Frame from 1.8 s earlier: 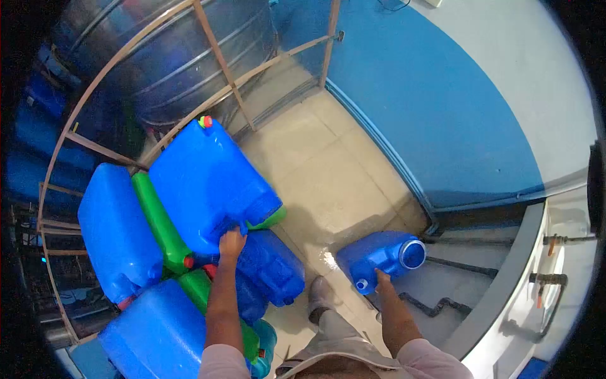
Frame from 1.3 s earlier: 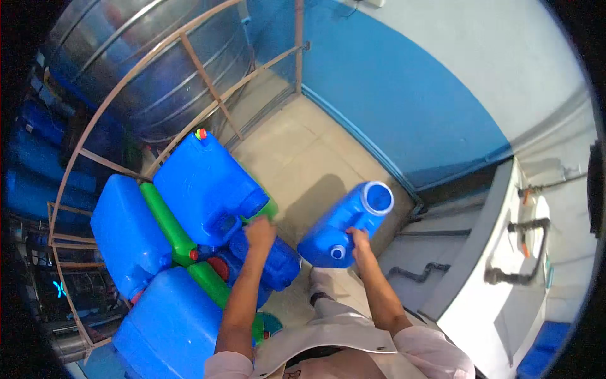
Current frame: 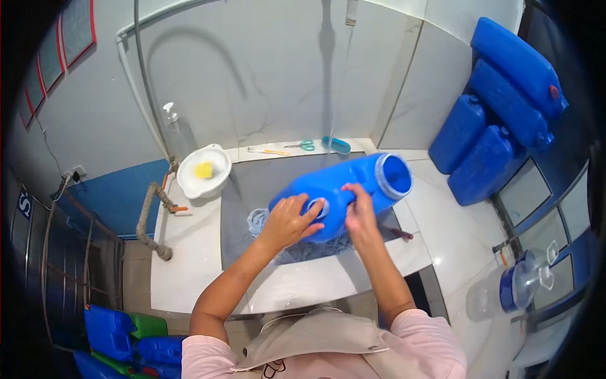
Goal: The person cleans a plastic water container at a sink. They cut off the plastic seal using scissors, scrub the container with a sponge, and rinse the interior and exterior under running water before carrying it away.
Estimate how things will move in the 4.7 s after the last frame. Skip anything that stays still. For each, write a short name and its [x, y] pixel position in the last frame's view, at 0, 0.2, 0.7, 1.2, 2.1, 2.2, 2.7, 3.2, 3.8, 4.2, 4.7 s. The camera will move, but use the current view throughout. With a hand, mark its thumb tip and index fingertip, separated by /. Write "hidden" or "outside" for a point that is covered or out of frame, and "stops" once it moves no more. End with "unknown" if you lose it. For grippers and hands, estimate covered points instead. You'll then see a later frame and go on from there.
blue water jug with black lettering: [336, 197] [336, 204] [334, 220] [335, 216] [348, 219] [346, 221] [342, 218] stops
teal-handled scissors: [302, 145] [302, 145] [302, 145] [302, 141] [323, 180] [327, 183] [320, 205] [297, 213] [274, 228] [288, 198] [278, 201]
small blue cap: [319, 208] [319, 210] [319, 214] [319, 218] [326, 221] [320, 218] [287, 200] [273, 194] [255, 204] [276, 201] [279, 198]
large round blue lid: [394, 175] [379, 189] [383, 221] stops
large white-and-blue plastic seal ring: [392, 175] [378, 190] [382, 221] stops
small white-and-blue plastic seal ring: [319, 208] [319, 211] [318, 220] [317, 226] [321, 227] [314, 223] [282, 204] [270, 200] [252, 209] [274, 204] hidden
left hand: [319, 223]/[321, 201] [320, 218]/[317, 205] [317, 226]/[309, 219] [321, 232]/[315, 219] [329, 235]/[315, 224] [331, 243]/[325, 224] [294, 206]/[286, 201] [278, 202]/[275, 198] [260, 213]/[258, 211] [279, 214]/[275, 207] [275, 211]/[273, 202]
right hand: [348, 184]/[350, 184] [336, 193]/[338, 194] [337, 227]/[334, 233] [299, 147]/[299, 144] [323, 188]/[326, 188] [324, 190]/[330, 186] [318, 195]/[319, 216] [298, 211]/[303, 232] [269, 232]/[280, 245] [287, 205]/[293, 194] [287, 207]/[286, 195]

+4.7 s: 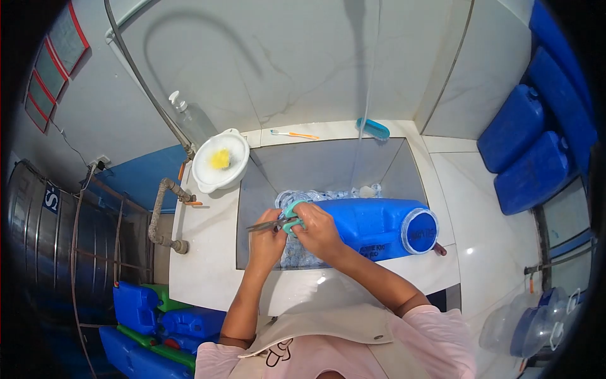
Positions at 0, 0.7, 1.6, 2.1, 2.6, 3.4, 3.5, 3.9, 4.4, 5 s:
blue water jug with black lettering: [369, 228] [369, 228] [358, 228] [311, 238] stops
teal-handled scissors: [284, 222] [317, 177] [389, 190] [366, 194] [297, 227] [272, 223] [272, 207] [317, 244] [290, 194] [257, 223]
small blue cap: [287, 217] [291, 212] [221, 221] [225, 222] stops
large round blue lid: [420, 230] [420, 230] [420, 231] [340, 242] [311, 248] [314, 249] [312, 249] [311, 245] [312, 247] [301, 251]
large white-and-blue plastic seal ring: [419, 230] [419, 230] [419, 231] [342, 241] [311, 249] [314, 249] [314, 249] [311, 245] [314, 246] [305, 251]
left hand: [285, 226]/[283, 215] [300, 219]/[292, 211] [223, 214]/[213, 216] [327, 219]/[327, 214] [293, 244]/[287, 234] [310, 263]/[293, 256] [317, 246]/[293, 224] [313, 236]/[294, 233] [315, 238]/[298, 218] [284, 247]/[296, 263]
right hand: [296, 226]/[295, 214] [316, 185]/[323, 177] [386, 192]/[397, 189] [356, 196]/[361, 195] [296, 226]/[305, 214] [269, 230]/[278, 223] [265, 210]/[268, 212] [311, 243]/[317, 226] [283, 193]/[283, 194] [263, 235]/[269, 222]

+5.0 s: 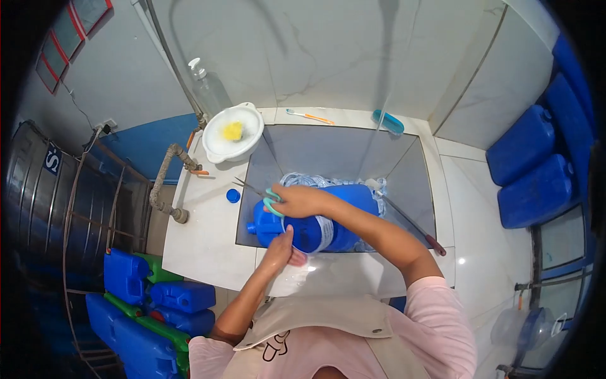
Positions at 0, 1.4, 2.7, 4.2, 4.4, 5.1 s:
teal-handled scissors: [266, 197] [320, 169] [331, 121] [339, 113] stops
large round blue lid: [307, 231] [301, 182] [257, 138] [296, 145] [308, 151] [230, 187]
yellow and green sponge: [233, 132] [233, 132] [233, 132] [300, 146] [306, 127] [298, 215]
large white-and-blue plastic seal ring: [311, 231] [301, 165] hidden hidden hidden hidden
left hand: [290, 225]/[300, 243] [303, 170]/[299, 162] [253, 146]/[241, 138] [275, 133]/[298, 131] [284, 136]/[307, 137] [213, 185]/[218, 185]
right hand: [272, 209]/[278, 198] [311, 166]/[315, 174] [334, 124]/[340, 111] [307, 155]/[303, 142] [309, 141]/[305, 126] [301, 215]/[297, 212]

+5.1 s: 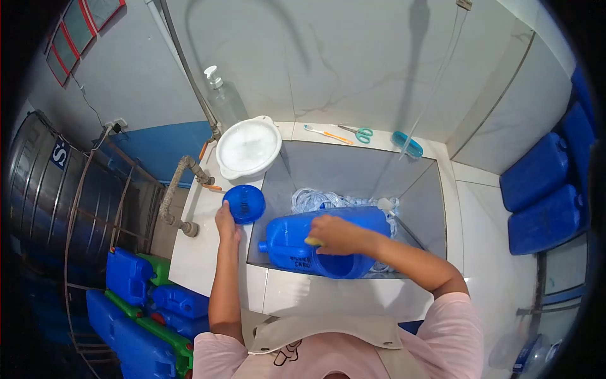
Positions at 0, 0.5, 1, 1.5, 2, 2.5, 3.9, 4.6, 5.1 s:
blue water jug with black lettering: [324, 242] [337, 214] [337, 210] [325, 208] [318, 213] [318, 214] [335, 219] [332, 219] [325, 219]
yellow and green sponge: [313, 242] [353, 169] [361, 158] [325, 229] [334, 240] [336, 231] [354, 170] [370, 196] [377, 208]
left hand: [226, 202]/[231, 202] [328, 209]/[317, 198] [327, 193]/[314, 200] [300, 194]/[291, 203] [283, 195]/[275, 204] [283, 195]/[277, 205] [317, 191]/[310, 173] [316, 195]/[308, 175] [296, 195]/[291, 183]
right hand: [317, 242]/[313, 239] [357, 182]/[349, 180] [362, 164]/[365, 153] [326, 239]/[322, 231] [333, 241]/[331, 237] [330, 240]/[334, 225] [351, 177]/[353, 167] [332, 153]/[334, 153] [372, 210]/[377, 208]

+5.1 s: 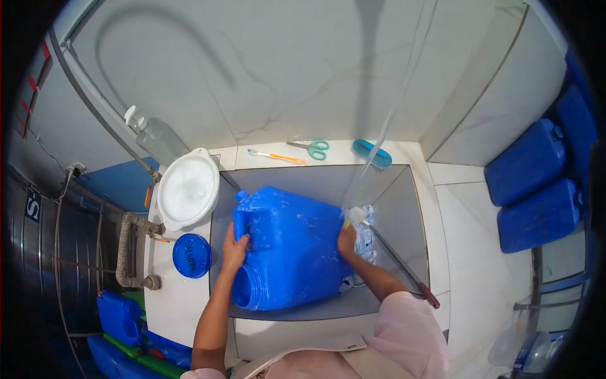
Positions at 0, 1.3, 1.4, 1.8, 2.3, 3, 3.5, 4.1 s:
blue water jug with black lettering: [289, 248] [319, 246] [326, 245] [326, 238] [311, 280] [314, 307] [317, 301] [316, 294]
yellow and green sponge: [347, 225] [354, 234] [371, 217] [386, 196] hidden hidden hidden hidden
left hand: [247, 237]/[240, 222] [304, 209]/[292, 193] [315, 217]/[303, 204] [320, 230]/[306, 220] [312, 302]/[304, 291] outside [315, 356]/[313, 356] [318, 336]/[316, 337]
right hand: [341, 227]/[347, 223] [353, 252]/[352, 234] [370, 234]/[368, 221] [385, 206]/[386, 199] [362, 262]/[358, 260] [318, 296]/[315, 294] [345, 286]/[345, 283] [356, 313]/[359, 309]

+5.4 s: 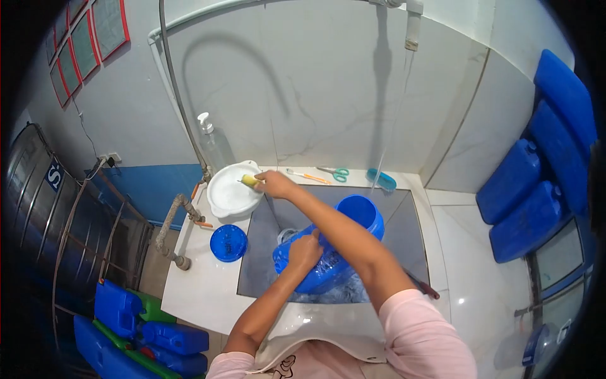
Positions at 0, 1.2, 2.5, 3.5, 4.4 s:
blue water jug with black lettering: [327, 248] [337, 236] [348, 234] [356, 231] [316, 249]
left hand: [322, 245]/[315, 236] [341, 224]/[330, 216] [356, 210]/[349, 203] [355, 214]/[359, 200] [291, 255]/[285, 250]
right hand: [257, 186]/[255, 180] [367, 183]/[361, 186] [369, 181]/[365, 184] [368, 179]/[363, 182] [342, 176]/[342, 175]

